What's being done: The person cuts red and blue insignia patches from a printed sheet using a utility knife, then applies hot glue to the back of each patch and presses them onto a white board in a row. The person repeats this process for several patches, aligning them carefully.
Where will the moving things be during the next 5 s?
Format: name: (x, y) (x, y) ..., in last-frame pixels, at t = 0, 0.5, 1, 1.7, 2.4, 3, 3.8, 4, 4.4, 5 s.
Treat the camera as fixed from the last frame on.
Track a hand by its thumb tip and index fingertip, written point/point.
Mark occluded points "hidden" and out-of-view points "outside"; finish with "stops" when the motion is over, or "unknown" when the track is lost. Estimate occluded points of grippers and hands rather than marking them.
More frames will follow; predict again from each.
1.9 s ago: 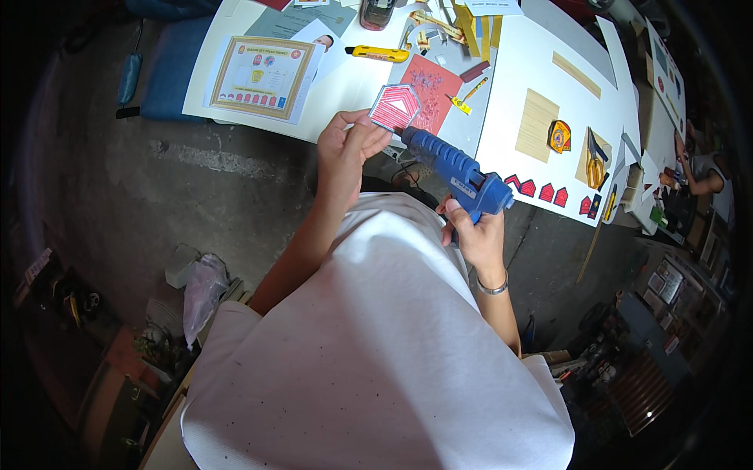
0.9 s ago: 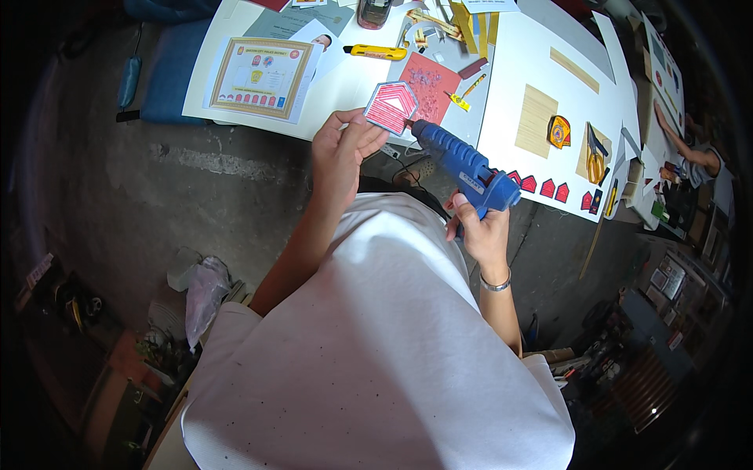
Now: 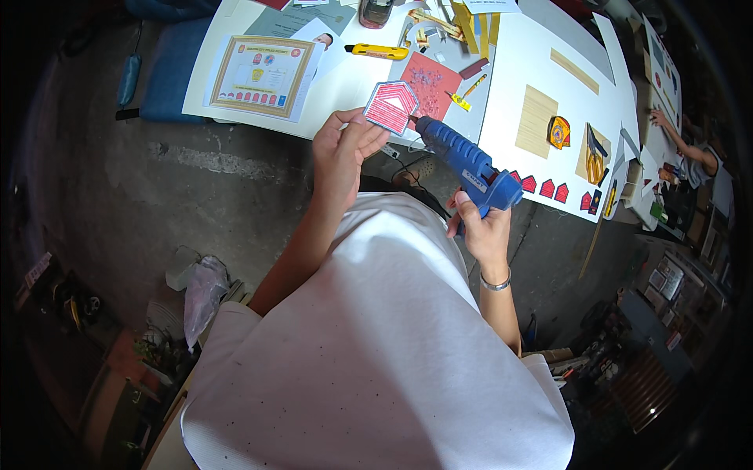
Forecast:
blue hot glue gun: (471, 163) (473, 163) (470, 162) (475, 160) (467, 165) (459, 133) (443, 128) stops
red and blue chevron patch: (392, 107) (395, 112) (399, 118) (396, 121) (393, 116) (336, 92) (180, 89) (192, 97) (289, 98) (459, 160)
yellow and black tape measure: hidden hidden (392, 103) (392, 103) (392, 103) (392, 103) (392, 103) (384, 99) (343, 98) (355, 102)
left hand: (359, 116)/(366, 112) (364, 117)/(371, 116) (371, 125)/(377, 122) (368, 126)/(373, 124) (362, 120)/(369, 119) (307, 109)/(316, 105) (161, 122)/(169, 110) (165, 132)/(171, 123) (255, 123)/(255, 119) (438, 188)/(445, 180)
right hand: (459, 194)/(459, 184) (461, 194)/(462, 170) (458, 191)/(455, 180) (460, 191)/(460, 177) (455, 193)/(453, 182) (443, 148)/(448, 143) (395, 138)/(409, 120) (390, 115)/(397, 89) (350, 103)/(361, 92) (481, 181)/(475, 183)

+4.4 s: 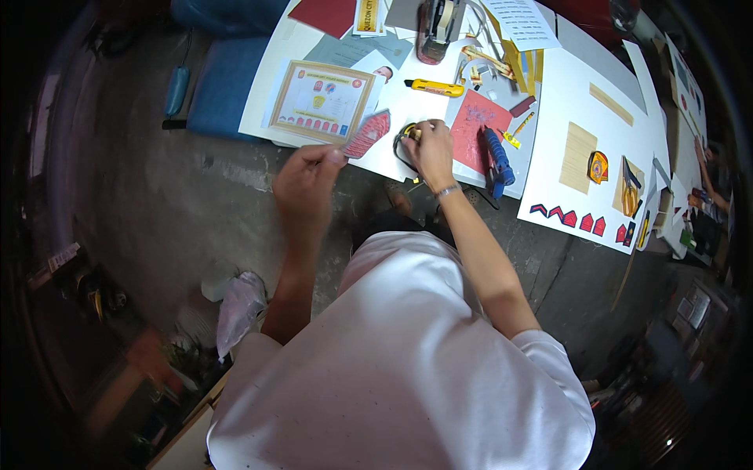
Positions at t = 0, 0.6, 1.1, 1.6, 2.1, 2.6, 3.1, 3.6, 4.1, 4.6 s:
red and blue chevron patch: (367, 134) (518, 201) (589, 267) (621, 252) (658, 266) (621, 232) (606, 229) stops
left hand: (333, 155)/(333, 150) (499, 227)/(506, 220) (572, 289)/(580, 286) (565, 264)/(558, 267) (603, 235)/(609, 220) (564, 268)/(562, 270) (604, 236)/(600, 231) stops
right hand: (411, 138)/(422, 128) (535, 220)/(529, 222) (593, 278)/(592, 278) (630, 260)/(628, 262) (662, 277)/(662, 277) (632, 237)/(631, 236) (616, 229)/(613, 229) stops

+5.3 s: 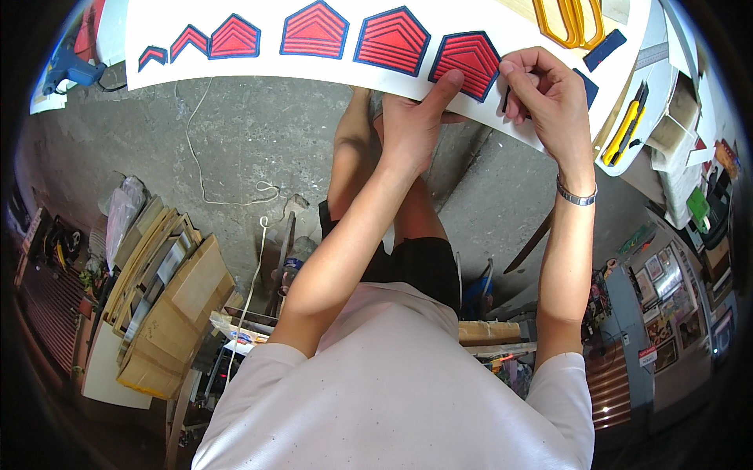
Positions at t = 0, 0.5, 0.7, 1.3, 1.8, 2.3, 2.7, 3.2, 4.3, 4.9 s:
left hand: (460, 73)/(452, 62) (461, 73)/(451, 62) (461, 73)/(452, 62) (461, 74)/(450, 62) (453, 73)/(448, 60) (444, 69)/(442, 57) (444, 67)/(446, 58) (436, 78)/(451, 75) (448, 87)/(457, 82) (431, 134)/(439, 85)
right hand: (505, 65)/(500, 70) (504, 66)/(500, 71) (504, 66)/(500, 70) (526, 67)/(524, 69) (475, 85)/(468, 39) (466, 88)/(463, 41) (466, 88)/(464, 42) (447, 97)/(442, 48) (464, 105)/(466, 59) (473, 129)/(489, 71)

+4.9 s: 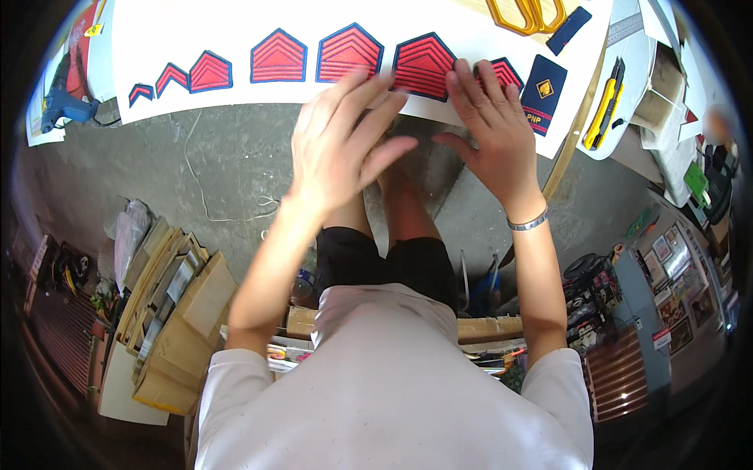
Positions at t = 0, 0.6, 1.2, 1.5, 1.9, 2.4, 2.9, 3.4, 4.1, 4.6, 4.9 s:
left hand: (400, 140)/(399, 93) (383, 113)/(414, 66) (393, 119)/(420, 63) (395, 137)/(416, 81) (410, 116)/(404, 110) (413, 76)/(408, 62) (396, 75)/(404, 67) (345, 86)/(387, 81) (329, 83)/(368, 82) (353, 91)/(384, 120) (409, 121)/(414, 58)
right hand: (444, 129)/(449, 70) (444, 120)/(436, 75) (441, 123)/(437, 73) (440, 124)/(440, 69) (440, 102)/(440, 55) (435, 94)/(432, 54) (459, 78)/(470, 33) (414, 41)/outside (355, 31)/outside (376, 20)/outside (427, 92)/(435, 46)

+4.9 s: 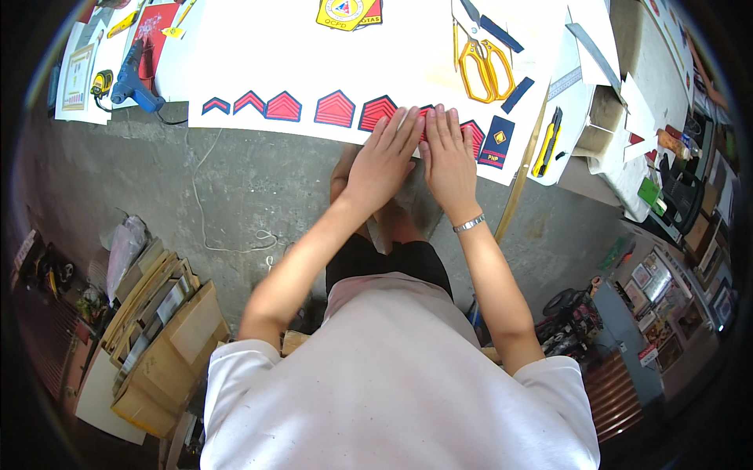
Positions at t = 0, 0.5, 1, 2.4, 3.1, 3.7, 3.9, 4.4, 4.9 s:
left hand: (410, 161)/(417, 119) (403, 153)/(416, 116) (395, 154)/(411, 120) (391, 149)/(410, 112) (398, 152)/(412, 111) (401, 155)/(410, 113) (402, 155)/(411, 114) (355, 145)/(365, 148) (361, 125)/(374, 131)
right hand: (424, 142)/(431, 112) (416, 158)/(424, 129) (417, 140)/(420, 111) (428, 156)/(423, 133) (425, 163)/(423, 139) (419, 156)/(424, 131) (419, 163)/(421, 138) (385, 83)/(418, 50) unknown

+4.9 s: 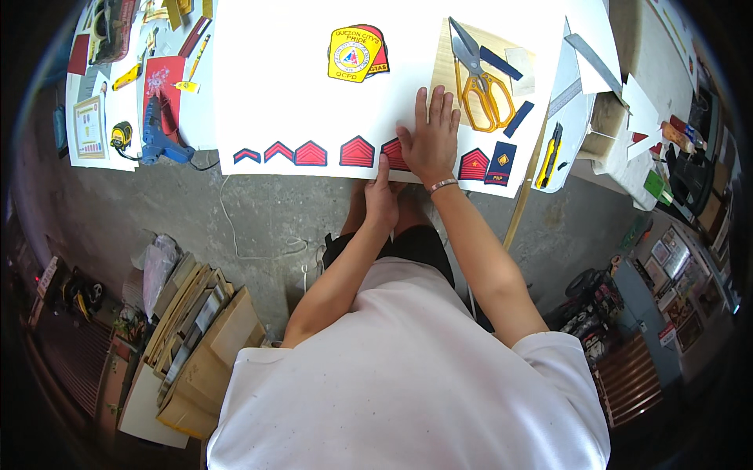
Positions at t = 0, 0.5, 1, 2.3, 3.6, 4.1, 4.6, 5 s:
red chevron patch with gold star: (474, 164) (474, 164) (474, 164) (474, 164) (471, 158) (474, 165) (338, 242) (204, 313)
left hand: (380, 156)/(391, 157) (407, 180)/(404, 186) (410, 180)/(425, 149) (407, 178)/(425, 150) unknown

